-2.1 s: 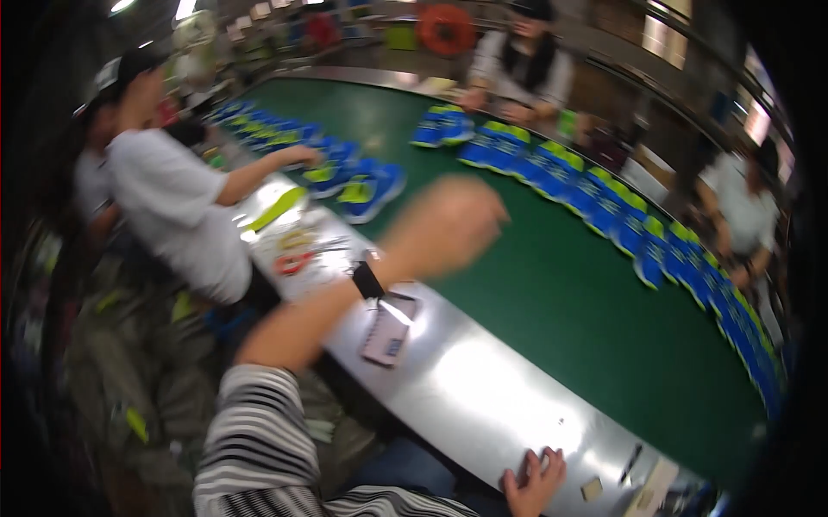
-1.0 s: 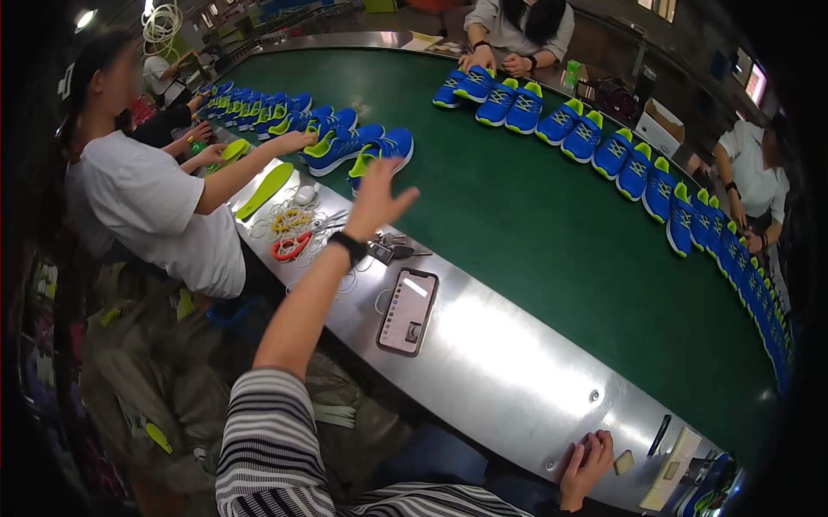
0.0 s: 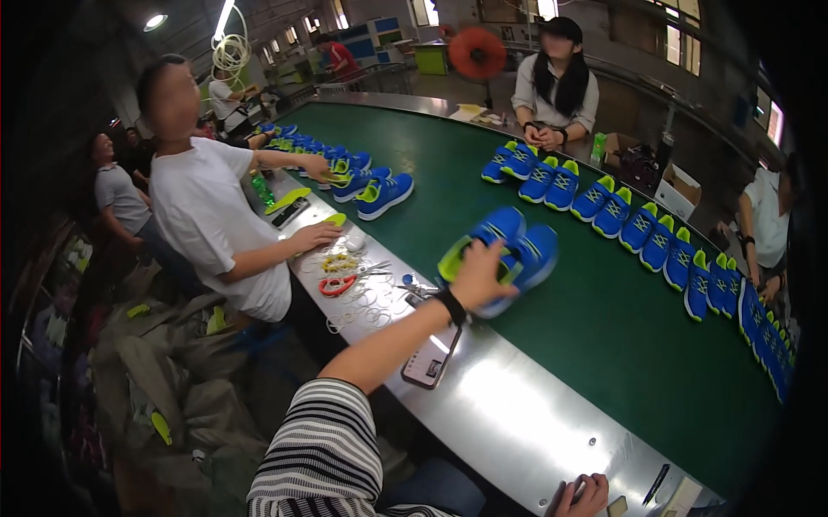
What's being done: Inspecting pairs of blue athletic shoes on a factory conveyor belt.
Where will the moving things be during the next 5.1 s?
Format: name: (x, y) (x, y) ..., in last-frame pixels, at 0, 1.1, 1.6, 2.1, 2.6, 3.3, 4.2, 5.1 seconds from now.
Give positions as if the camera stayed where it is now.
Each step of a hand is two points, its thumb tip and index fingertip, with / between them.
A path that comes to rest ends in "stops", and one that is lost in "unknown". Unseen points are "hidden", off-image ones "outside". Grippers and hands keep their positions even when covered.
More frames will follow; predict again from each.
pair of blue athletic shoes: (502, 258) (572, 458) (564, 443) (575, 442) (571, 441) (502, 140) (541, 173) (541, 173)
left hand: (514, 292)/(501, 243) (530, 504)/(536, 454) (553, 478)/(545, 436) (553, 480)/(577, 454) (553, 466)/(573, 462) (506, 56)/(494, 60) (524, 457)/(527, 446) (516, 455)/(518, 449)
right hand: (572, 487)/(591, 477) outside (610, 503)/(636, 470) (595, 492)/(611, 472) (580, 513)/(593, 500) (560, 503)/(574, 490) (558, 495)/(582, 479) (562, 490)/(582, 479)

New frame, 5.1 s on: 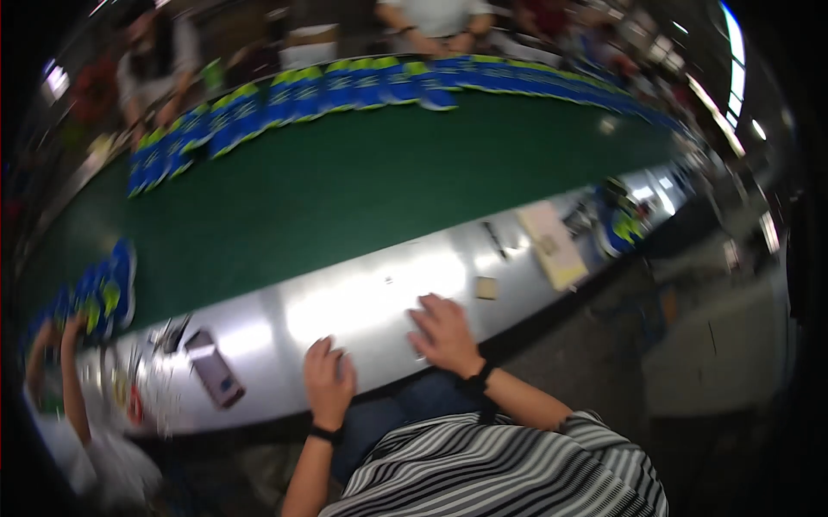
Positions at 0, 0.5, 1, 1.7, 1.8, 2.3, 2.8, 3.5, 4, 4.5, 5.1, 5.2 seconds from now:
pair of blue athletic shoes: (114, 287) (114, 287) (114, 287) (114, 287) (114, 287) (114, 287) (114, 287) (114, 287) (128, 275) (202, 302) (351, 341) (353, 338)
left hand: (345, 360)/(340, 355) (331, 361)/(322, 353) (317, 368)/(306, 358) (319, 371)/(302, 360) (323, 373)/(308, 361) (319, 374)/(310, 362) (352, 351)/(346, 350) (218, 310)/(204, 301) (156, 280)/(118, 264) (247, 321)/(213, 290) (330, 386)/(309, 347) (331, 390)/(312, 350)
right hand: (413, 336)/(415, 313) (399, 352)/(398, 324) (436, 349)/(440, 335) (435, 342)/(434, 325) (435, 342)/(434, 326) (435, 342)/(437, 329) (467, 315)/(466, 304) (445, 338)/(444, 309) (422, 345)/(422, 320) (412, 336)/(414, 312) (405, 349)/(396, 315) (408, 348)/(396, 322)

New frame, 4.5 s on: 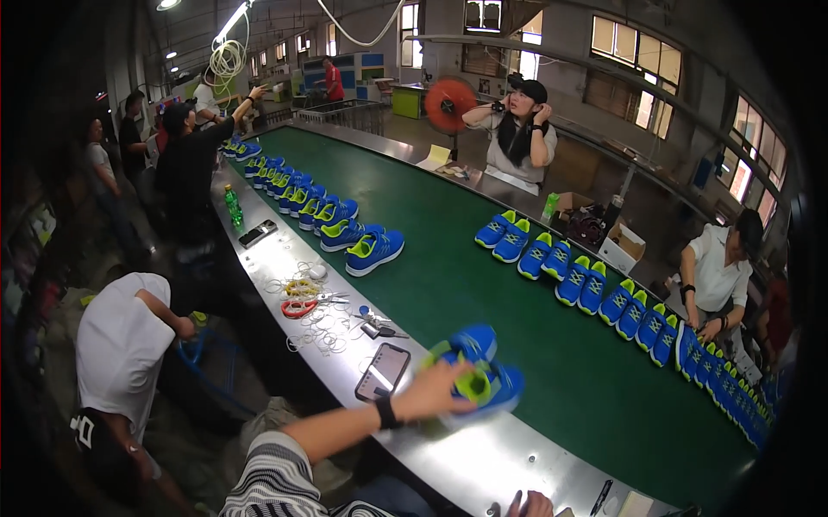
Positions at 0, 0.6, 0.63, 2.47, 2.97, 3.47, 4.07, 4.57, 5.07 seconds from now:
pair of blue athletic shoes: (474, 375) (497, 473) (497, 473) (490, 458) (485, 473) (478, 471) (474, 453) (424, 433) (431, 270)
left hand: (472, 407)/(470, 369) (452, 481)/(470, 452) (450, 483)/(468, 455) (459, 473)/(457, 436) (424, 477)/(439, 452) (412, 477)/(429, 452) (439, 485)/(466, 482) (425, 441)/(435, 429) (453, 236)/(440, 235)
right hand: (511, 505)/(528, 495) (506, 507)/(523, 488) (506, 508)/(517, 490) (507, 492)/(539, 460) outside/(538, 507) outside/(539, 506) (487, 496)/(516, 469) (489, 502)/(503, 487) (476, 501)/(491, 489)

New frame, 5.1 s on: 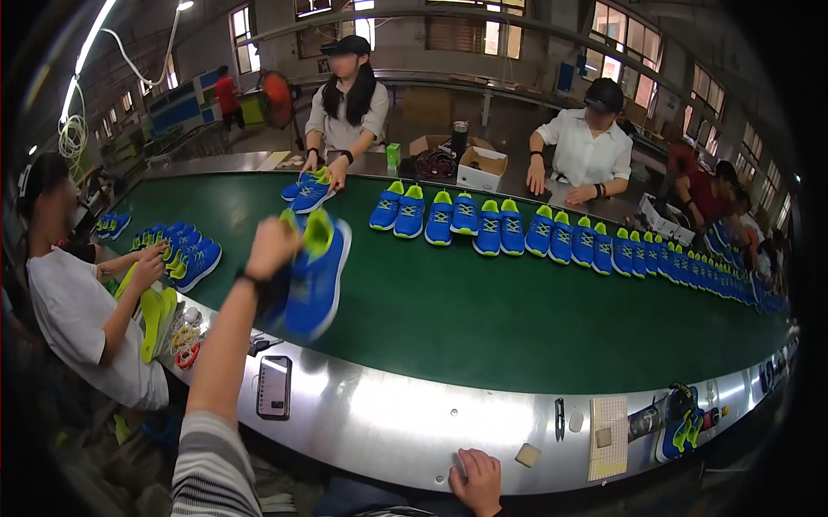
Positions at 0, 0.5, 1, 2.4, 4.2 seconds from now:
pair of blue athletic shoes: (305, 274) (350, 205) stops
left hand: (301, 238)/(289, 241) (377, 381)/(378, 371) (366, 437)/(365, 424) (348, 439)/(348, 431) (319, 425)/(319, 418)
right hand: (454, 471)/(460, 455) (451, 468)/(456, 456) (434, 469)/(444, 453) (417, 456)/(429, 441) (388, 449)/(401, 433)

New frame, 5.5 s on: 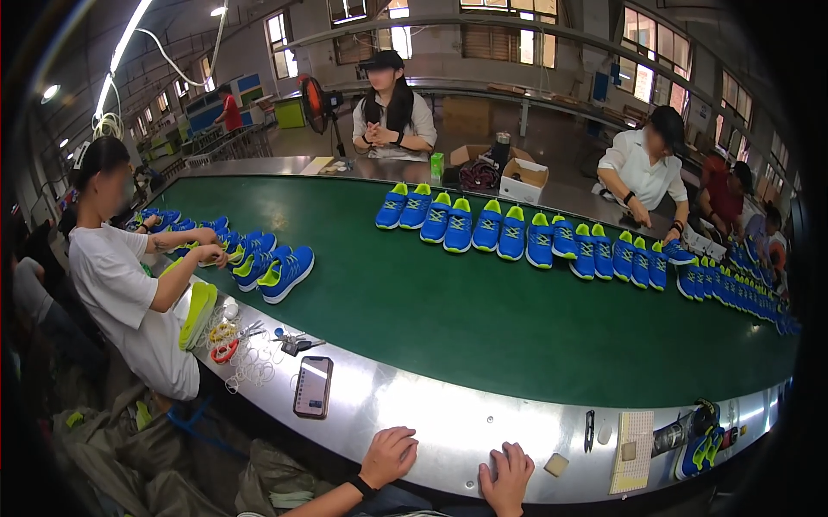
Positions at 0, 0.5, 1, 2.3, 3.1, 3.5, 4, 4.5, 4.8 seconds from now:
pair of blue athletic shoes: (277, 271) (277, 271) (277, 271) (290, 270) (290, 273) (340, 292) (422, 427) (419, 425) (419, 409)
left hand: (414, 448)/(415, 443) (407, 447)/(407, 442) (398, 444)/(399, 439) (305, 287)/(287, 252) (303, 292)/(287, 264) (338, 326)/(327, 278) (376, 445)/(373, 407) (372, 432)/(388, 427) (368, 435)/(366, 401)
right hand: (483, 468)/(496, 453) (477, 467)/(489, 452) (469, 466)/(482, 452) (463, 461)/(480, 443) (456, 457)/(475, 442) (444, 455)/(457, 441) (445, 466)/(472, 439) (438, 462)/(452, 434) (445, 467)/(469, 429)

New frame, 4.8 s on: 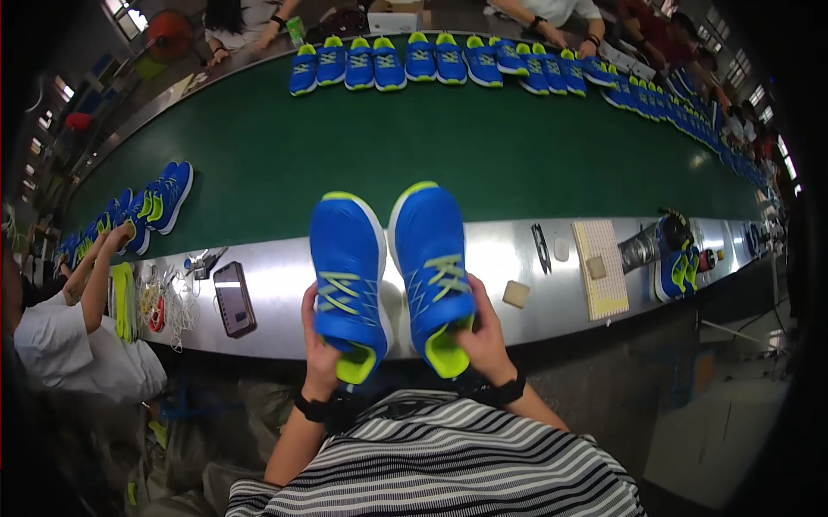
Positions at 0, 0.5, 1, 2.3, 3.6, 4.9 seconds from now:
pair of blue athletic shoes: (391, 278) (385, 270) (380, 274) (390, 278) (270, 84) (307, 69)
left hand: (350, 333)/(329, 294) (357, 336)/(313, 302) (351, 333)/(320, 292) (345, 315)/(338, 290) (229, 43)/(226, 38) (235, 221)/(209, 183)
right hand: (449, 334)/(456, 280) (448, 330)/(459, 285) (442, 323)/(448, 266) (447, 269)/(448, 250) (441, 325)/(440, 312) (418, 322)/(428, 308)

